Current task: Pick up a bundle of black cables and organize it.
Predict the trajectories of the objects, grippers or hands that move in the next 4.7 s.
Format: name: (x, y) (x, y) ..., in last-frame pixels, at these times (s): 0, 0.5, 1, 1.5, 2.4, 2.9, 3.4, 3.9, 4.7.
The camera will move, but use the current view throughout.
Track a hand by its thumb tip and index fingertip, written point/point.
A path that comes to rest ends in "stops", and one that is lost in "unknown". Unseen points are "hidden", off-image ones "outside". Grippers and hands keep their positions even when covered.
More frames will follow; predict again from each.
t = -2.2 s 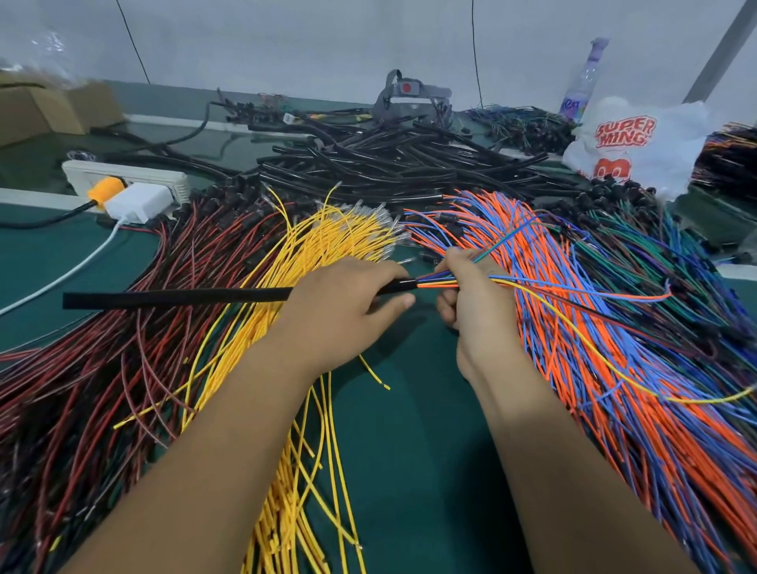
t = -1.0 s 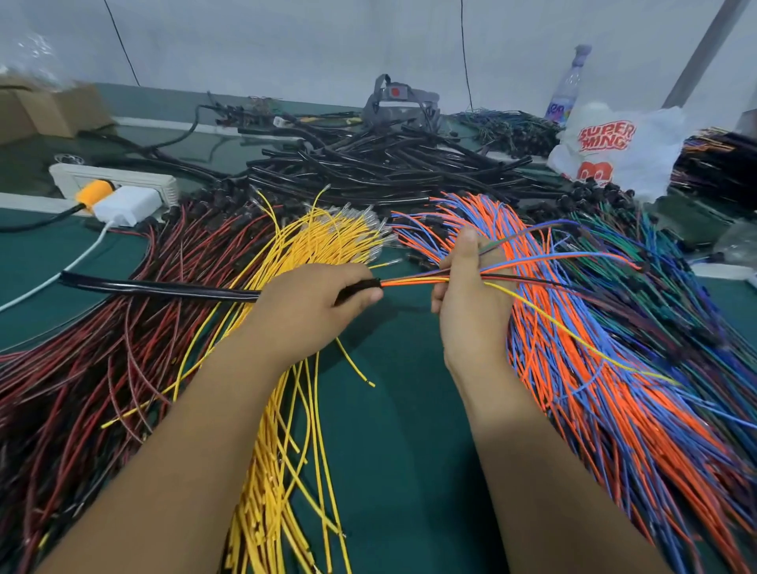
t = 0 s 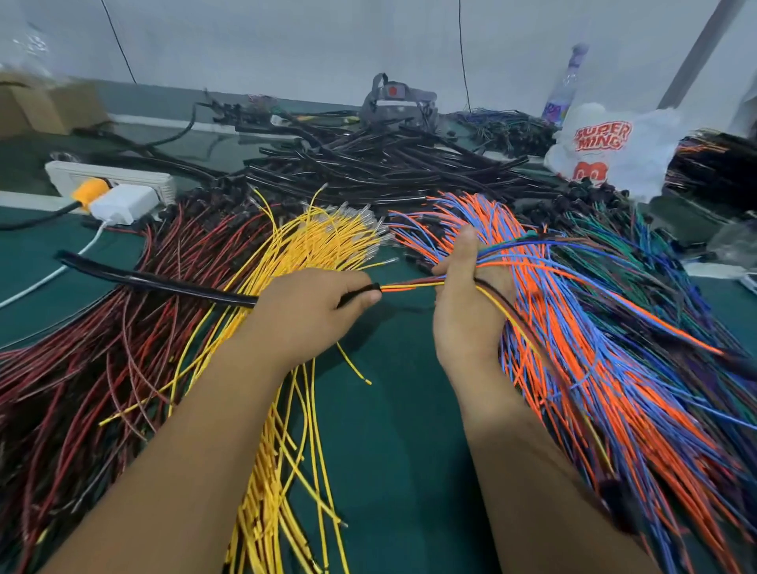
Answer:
black-sleeved multicolored wire harness: (350, 293) (369, 295) (338, 289) (362, 290) (325, 279) (321, 274) (326, 310) (298, 302) (272, 277)
left hand: (374, 288)/(362, 297) (393, 285)/(367, 309) (362, 285)/(358, 299) (389, 286)/(370, 299) (376, 281)/(368, 277) (378, 278)/(376, 265) (404, 292)/(384, 296) (373, 274)/(356, 291) (341, 262)/(350, 245)
right hand: (468, 229)/(428, 283) (425, 237)/(402, 282) (459, 229)/(437, 269) (410, 239)/(408, 267) (439, 227)/(400, 263) (422, 234)/(399, 260) (398, 247)/(399, 280) (431, 238)/(433, 236) (444, 229)/(431, 242)

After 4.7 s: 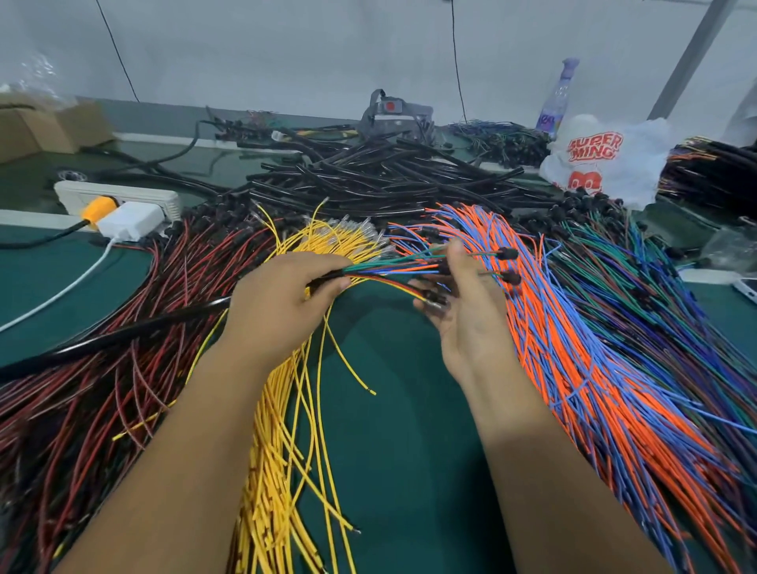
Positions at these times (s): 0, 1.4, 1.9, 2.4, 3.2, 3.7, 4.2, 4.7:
black-sleeved multicolored wire harness: (278, 291) (283, 304) (289, 319) (279, 332) (256, 332) (256, 330) (246, 335) (252, 331)
left hand: (345, 275)/(353, 259) (357, 268)/(370, 275) (373, 304)/(380, 304) (381, 298)/(360, 307) (367, 288)/(358, 297) (356, 277)/(361, 288) (347, 265)/(361, 261) (372, 285)/(375, 274)
right hand: (443, 242)/(432, 254) (407, 256)/(408, 252) unknown

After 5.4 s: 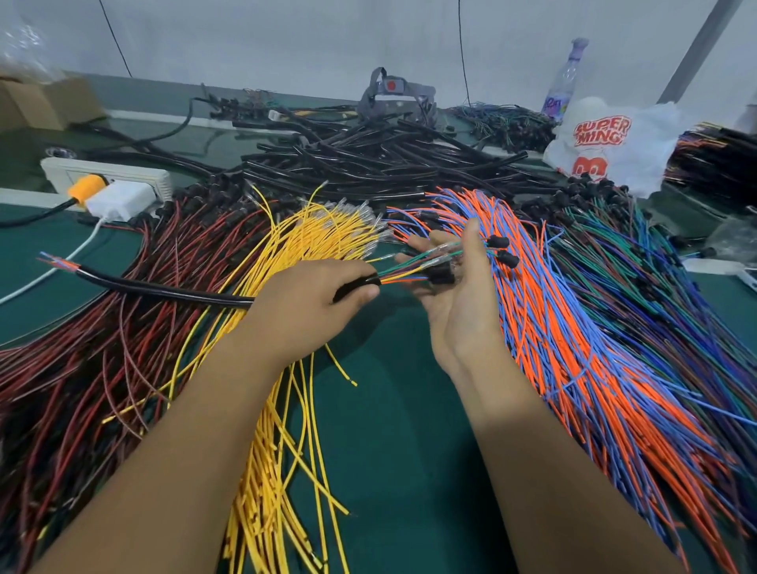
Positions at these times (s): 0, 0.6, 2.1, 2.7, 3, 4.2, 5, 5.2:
black-sleeved multicolored wire harness: (254, 303) (259, 310) (240, 314) (236, 308) (235, 309) (242, 301) (249, 285) (242, 279)
left hand: (373, 283)/(374, 286) (381, 281)/(392, 273) (355, 276)/(363, 265) (359, 277)/(372, 258) (350, 261)/(363, 246) (369, 267)/(377, 245) (360, 282)/(385, 254) (356, 276)/(367, 244)
right hand: (464, 222)/(423, 237) (411, 245)/(390, 250) (396, 268)/(392, 260) (398, 262)/(395, 261) (395, 269)/(392, 266) (431, 245)/(419, 249) (425, 234)/(405, 243) (444, 242)/(425, 245)

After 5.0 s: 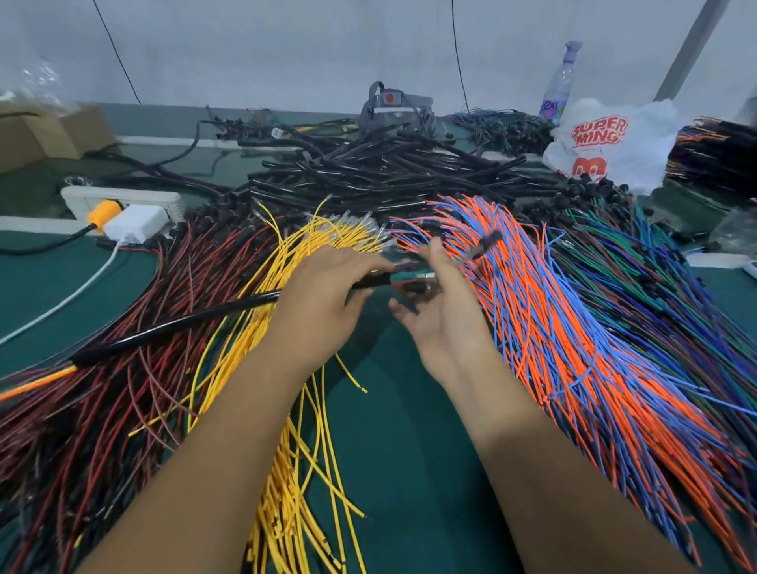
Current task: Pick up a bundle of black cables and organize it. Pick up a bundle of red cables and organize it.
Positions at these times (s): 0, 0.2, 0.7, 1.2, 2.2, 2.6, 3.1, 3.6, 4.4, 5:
black-sleeved multicolored wire harness: (260, 299) (253, 300) hidden hidden outside stops
red and black wire pair with connector: hidden hidden hidden hidden (153, 354) (139, 355) (314, 351) (339, 385) (415, 392) (407, 384)
left hand: (367, 292)/(389, 264) (362, 286)/(371, 255) (245, 214)/(235, 250) outside (138, 278)/(145, 298) (99, 273)/(115, 283) (384, 291)/(391, 283) (411, 327)/(417, 305) (337, 275)/(316, 261) (303, 262)/(323, 252)
right hand: (426, 243)/(408, 253) (446, 249)/(427, 254) (454, 193)/(426, 198) (227, 254)/(199, 258) (353, 294)/(336, 297) (354, 291)/(336, 294) (390, 254)/(374, 261) (452, 257)/(444, 254) (434, 249)/(400, 275) (417, 246)/(397, 264)

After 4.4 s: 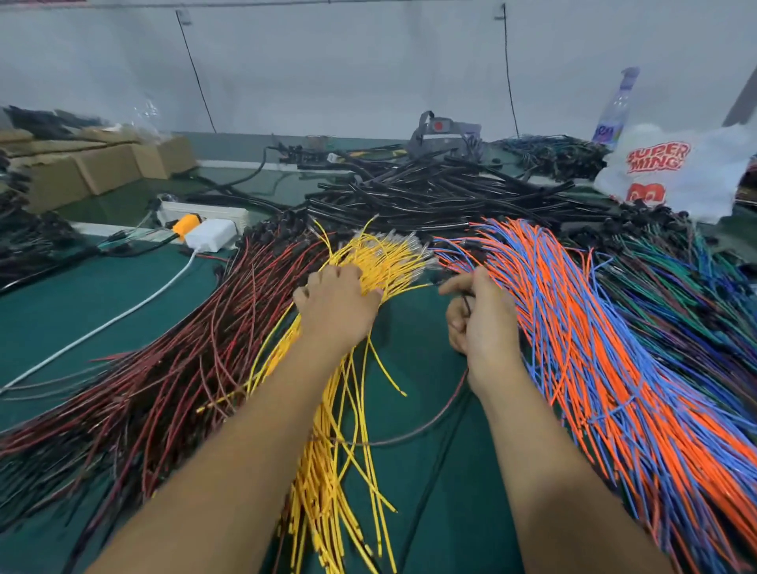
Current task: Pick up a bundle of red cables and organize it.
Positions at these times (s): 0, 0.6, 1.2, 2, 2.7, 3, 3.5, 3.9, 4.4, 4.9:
red and black wire pair with connector: (450, 405) (442, 397) (444, 404) (419, 422) (416, 411) (413, 411) (410, 409) (382, 418) (383, 417) (373, 419)
yellow wire with clear terminal: hidden (362, 296) (420, 412) (442, 415) (425, 403) (428, 405) (425, 402) (410, 414) (385, 445) (383, 426)
orange and blue wire pair with connector: hidden hidden hidden hidden (451, 268) (431, 281) (432, 299) (408, 376) (392, 409) (391, 402)
left hand: (381, 288)/(362, 275) (351, 274)/(369, 266) (393, 279)/(413, 299) (420, 287)/(435, 308) (377, 267)/(392, 282) (386, 274)/(397, 286) (379, 272)/(387, 282) (383, 281)/(380, 282) (407, 278)/(423, 284) (413, 285)/(422, 297)
right hand: (475, 269)/(441, 291) (458, 265)/(438, 281) (414, 295)/(411, 293) (428, 272)/(421, 288) (467, 291)/(470, 274) (457, 301)/(465, 291) (455, 281)/(451, 281) (412, 294)/(407, 321) (416, 286)/(415, 312) (420, 278)/(440, 262)

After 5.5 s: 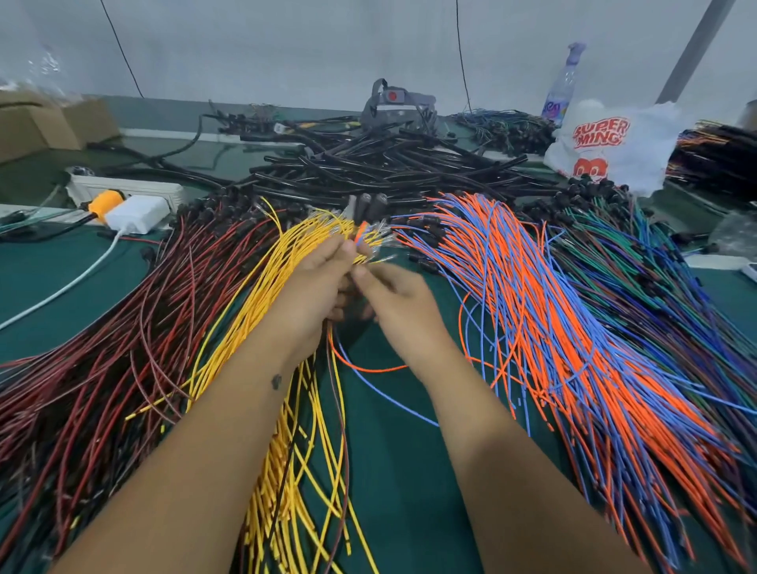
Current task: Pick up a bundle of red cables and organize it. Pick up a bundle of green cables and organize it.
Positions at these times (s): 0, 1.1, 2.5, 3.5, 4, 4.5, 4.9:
red and black wire pair with connector: (338, 408) (312, 413) (411, 416) (417, 413) (417, 413) (414, 415) (396, 406)
yellow wire with clear terminal: (343, 408) (324, 413) (437, 429) (439, 424) (441, 418) (443, 421) (417, 409)
orange and blue wire pair with connector: (357, 372) (310, 413) (433, 396) (438, 393) (438, 393) (438, 394) (407, 379)
green and purple wires with connectors: hidden hidden (626, 257) (704, 216) (727, 226) (661, 282) outside
left hand: (351, 241)/(372, 247) (357, 251)/(363, 274) (447, 263)/(464, 288) (453, 270)/(467, 295) (454, 269)/(468, 294) (446, 270)/(465, 292) (416, 232)/(439, 246)
right hand: (354, 270)/(347, 271) (392, 245)/(395, 235) (556, 240)/(542, 225) outside/(732, 200) (699, 183)/(679, 214) (604, 268)/(617, 276) (704, 126)/(684, 144)

